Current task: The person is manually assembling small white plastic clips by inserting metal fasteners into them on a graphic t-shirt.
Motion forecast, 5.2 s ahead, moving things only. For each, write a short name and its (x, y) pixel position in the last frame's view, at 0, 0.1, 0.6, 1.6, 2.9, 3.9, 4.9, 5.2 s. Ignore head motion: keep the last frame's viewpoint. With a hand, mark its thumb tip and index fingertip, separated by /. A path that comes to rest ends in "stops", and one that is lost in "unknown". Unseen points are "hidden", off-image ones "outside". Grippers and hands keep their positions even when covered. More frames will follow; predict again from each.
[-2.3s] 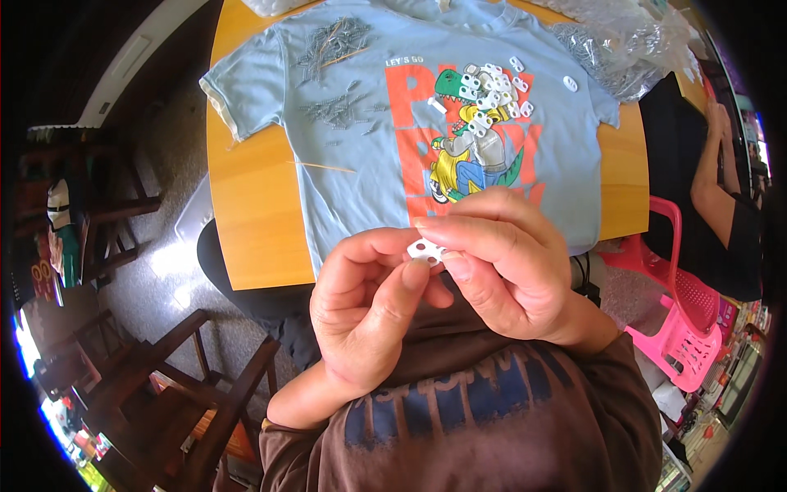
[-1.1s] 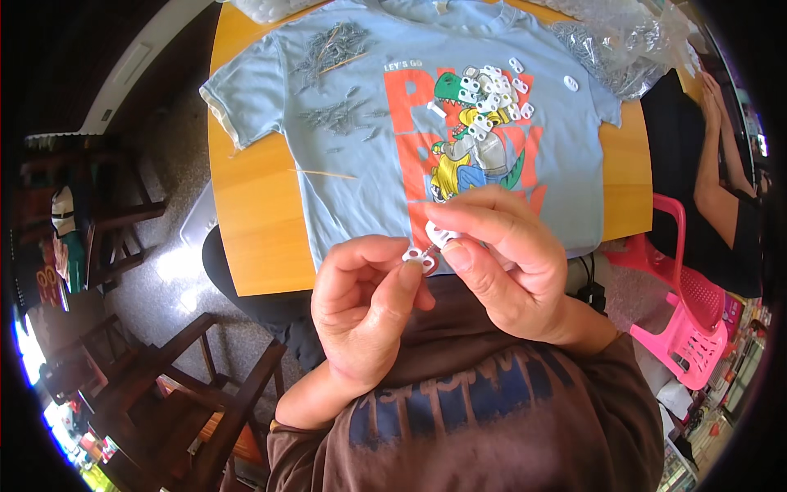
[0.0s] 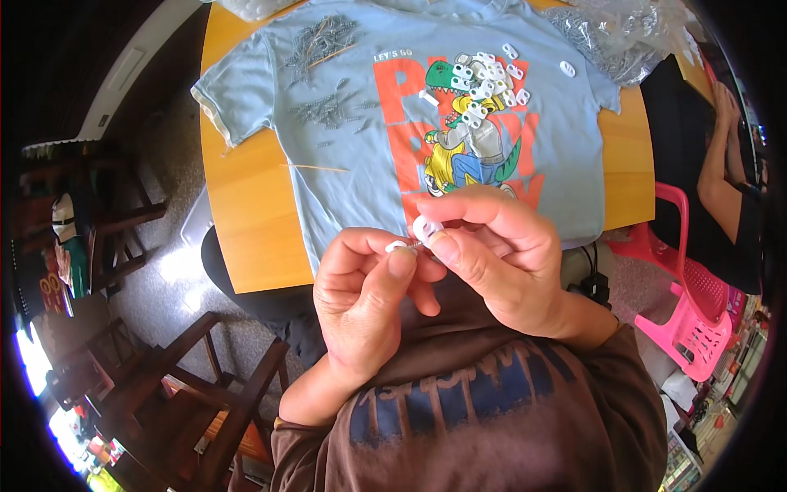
white oval plastic clip shell: (428, 230) (426, 235) (426, 242) (438, 235) (451, 178) (380, 207) hidden hidden
white two-hole plastic clip insert: (398, 247) (397, 249) (409, 250) (426, 246) hidden hidden hidden hidden
left hand: (397, 257)/(399, 249) (395, 258)/(398, 252) (398, 271)/(408, 253) (414, 264)/(426, 239) (418, 210)/(399, 154) (348, 234)/(344, 190) (234, 199)/(222, 183) (352, 147)/(346, 136)
right hand: (443, 243)/(426, 210) (441, 249)/(427, 214) (442, 252)/(427, 218) (452, 250)/(443, 210) (482, 214)/(422, 120) (417, 243)/(390, 151) (476, 213)/(465, 190) (491, 205)/(486, 177)

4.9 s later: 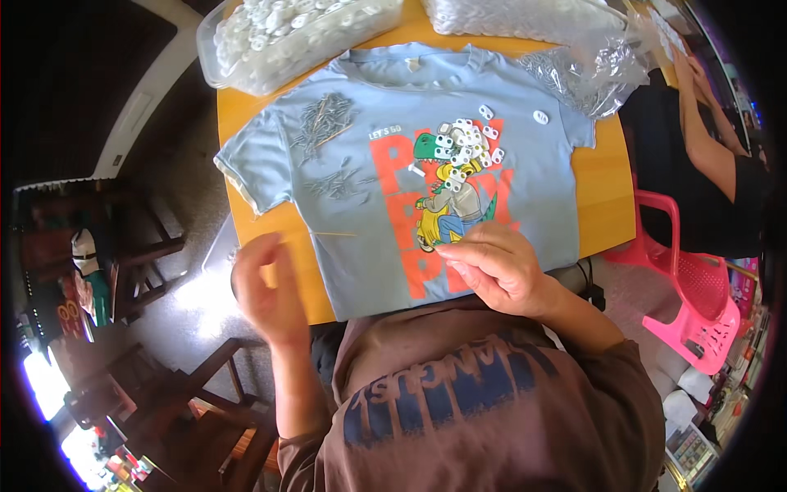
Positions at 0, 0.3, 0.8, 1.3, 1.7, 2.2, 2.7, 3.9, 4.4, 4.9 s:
small metal spring fastener: hidden hidden hidden (437, 259) (434, 257) (443, 250) (442, 247) (510, 207) (509, 206) (474, 243)
left hand: (266, 258)/(255, 246) (357, 213)/(352, 204) (402, 242)/(401, 238) (430, 266)/(429, 261) (429, 264)/(425, 266) (438, 261)/(431, 248) (415, 254)/(424, 268) (487, 169)/(490, 155) (489, 169)/(490, 160) (454, 261)/(446, 231)
right hand: (459, 263)/(446, 249) (469, 257)/(461, 240) (465, 238)/(451, 210) (452, 260)/(442, 243) (451, 258)/(445, 248) (458, 245)/(456, 239) (458, 246)/(454, 236) (517, 208)/(514, 211) (516, 205)/(513, 208) (488, 240)/(480, 235)

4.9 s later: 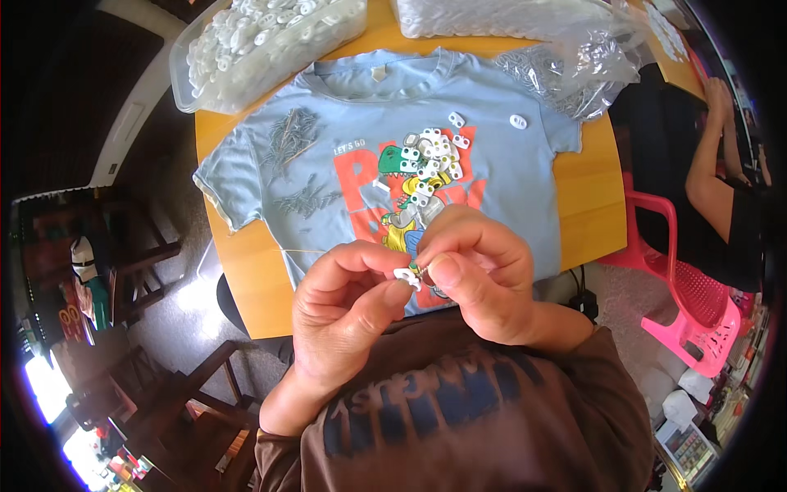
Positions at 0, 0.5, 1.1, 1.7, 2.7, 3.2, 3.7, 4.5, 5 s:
small metal spring fastener: (419, 272) (408, 275) (408, 268) (400, 264) (389, 265) (379, 270) (366, 289) (373, 289) (368, 284)
white two-hole plastic clip insert: (407, 278) (397, 277) (397, 268) (391, 266) (380, 268) (371, 273) (357, 292) stops
white oval plastic clip shell: (518, 122) (518, 122) (518, 122) (518, 122) (515, 121) (513, 121) (401, 255) (380, 270) (374, 268)
left hand: (402, 288)/(394, 257) (393, 293)/(383, 268) (393, 281)/(384, 259) (389, 281)/(379, 258) (373, 277)/(366, 262) (363, 285)/(357, 265) (346, 299)/(342, 281) (354, 298)/(347, 282) (348, 294)/(343, 280)
right hand: (435, 268)/(426, 263) (424, 270)/(415, 266) (421, 267)/(416, 263) (414, 259)/(408, 259) (491, 151)/(494, 139) (508, 132)/(509, 115) (415, 247)/(380, 249) (400, 282)/(364, 254) (394, 286)/(369, 254)

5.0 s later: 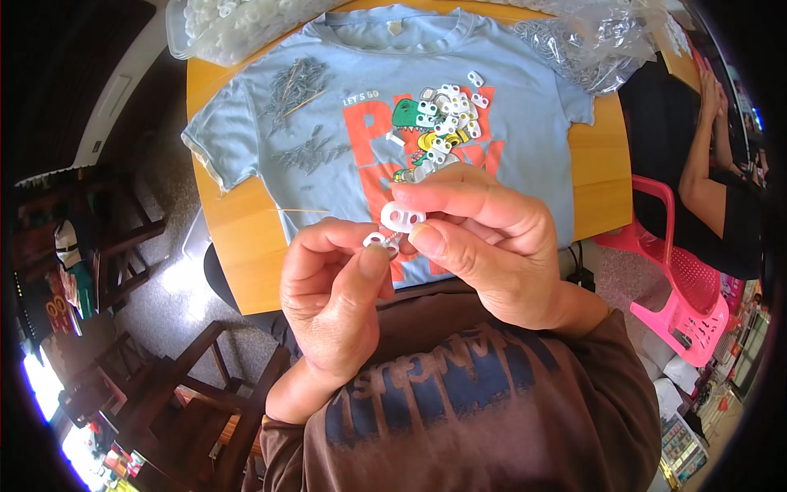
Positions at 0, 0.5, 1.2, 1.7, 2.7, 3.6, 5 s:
white two-hole plastic clip insert: (381, 242) (381, 242) (381, 240) (391, 249) (403, 251) (409, 255) hidden
white oval plastic clip shell: (402, 218) (403, 219) (396, 227) (396, 231) (393, 233) (401, 238) (346, 246)
left hand: (369, 250)/(362, 233) (369, 249)/(357, 232) (376, 255)/(361, 210) (384, 270)/(362, 194) (392, 280)/(370, 215) (401, 278)/(383, 229) (386, 246)/(382, 215)
right hand: (427, 238)/(400, 198) (418, 240)/(403, 199) (415, 248)/(400, 208) (415, 260)/(393, 209) (407, 267)/(396, 211) (415, 264)/(400, 222) (411, 251)/(394, 213)

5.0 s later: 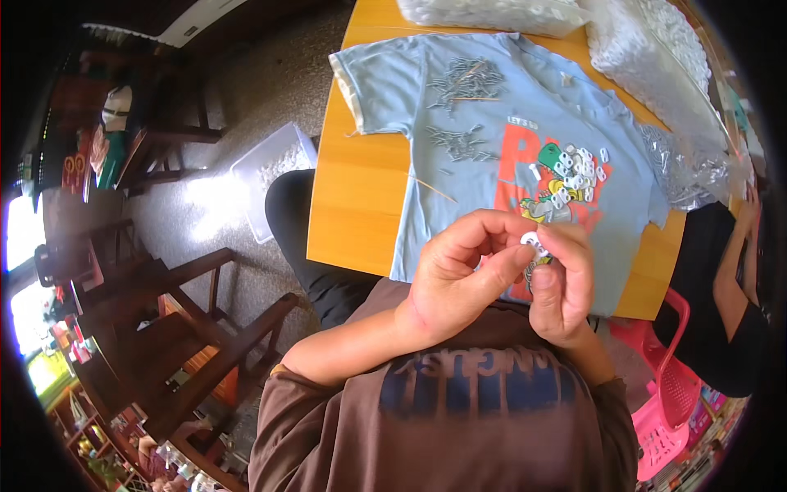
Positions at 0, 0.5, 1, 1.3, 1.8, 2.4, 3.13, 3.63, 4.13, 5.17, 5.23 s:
white oval plastic clip shell: (534, 245) (512, 267) (515, 264) (513, 259) (272, 184) hidden hidden hidden hidden hidden hidden
pile of white two-hole plastic inserts: (577, 172) (577, 172) (577, 172) (577, 172) (577, 172) (577, 172) (577, 172) (577, 172) (577, 172) (578, 147) (573, 146)
left hand: (521, 256)/(529, 229) (487, 276)/(498, 241) (491, 272)/(503, 242) (490, 269)/(503, 237) (261, 196)/(260, 178) (211, 204)/(205, 198) (523, 202)/(549, 180) (515, 220)/(536, 201) (527, 244)/(554, 218) (561, 195)/(583, 172) (547, 191)/(568, 169)
right hand: (532, 268)/(541, 233) (505, 282)/(519, 241) (513, 282)/(523, 244) (510, 273)/(519, 238) (549, 250)/(556, 213) (627, 219)/(631, 202) (585, 213)/(595, 201) (590, 214)/(600, 205) (588, 211)/(602, 192) (615, 204)/(624, 183) (614, 204)/(624, 183)

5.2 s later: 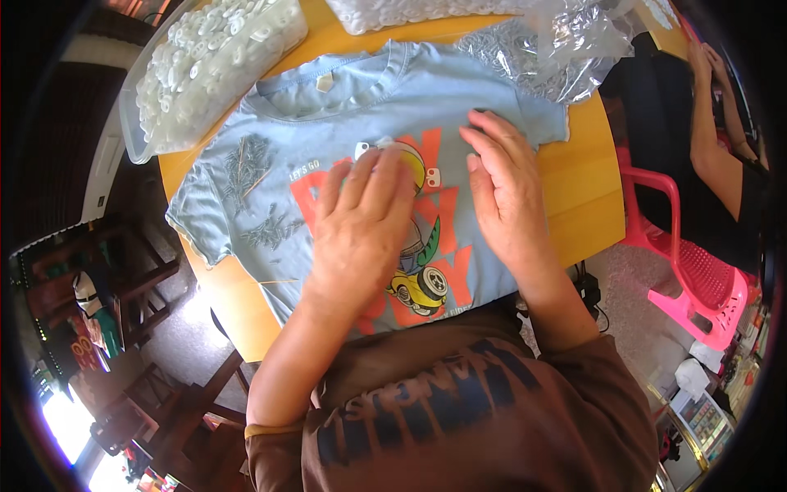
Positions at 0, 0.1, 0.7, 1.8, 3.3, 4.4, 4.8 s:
pile of white two-hole plastic inserts: (369, 151) (360, 157) (342, 185) (340, 199) stops
left hand: (398, 202)/(405, 163) (377, 211)/(385, 174) (412, 282)/(407, 202) (375, 285)/(368, 246) (326, 278)/(307, 247) unknown
right hand: (478, 161)/(471, 133) (476, 162)/(470, 133) (465, 161)/(467, 132) (465, 161)/(465, 130) (476, 146)/(483, 74) outside unknown

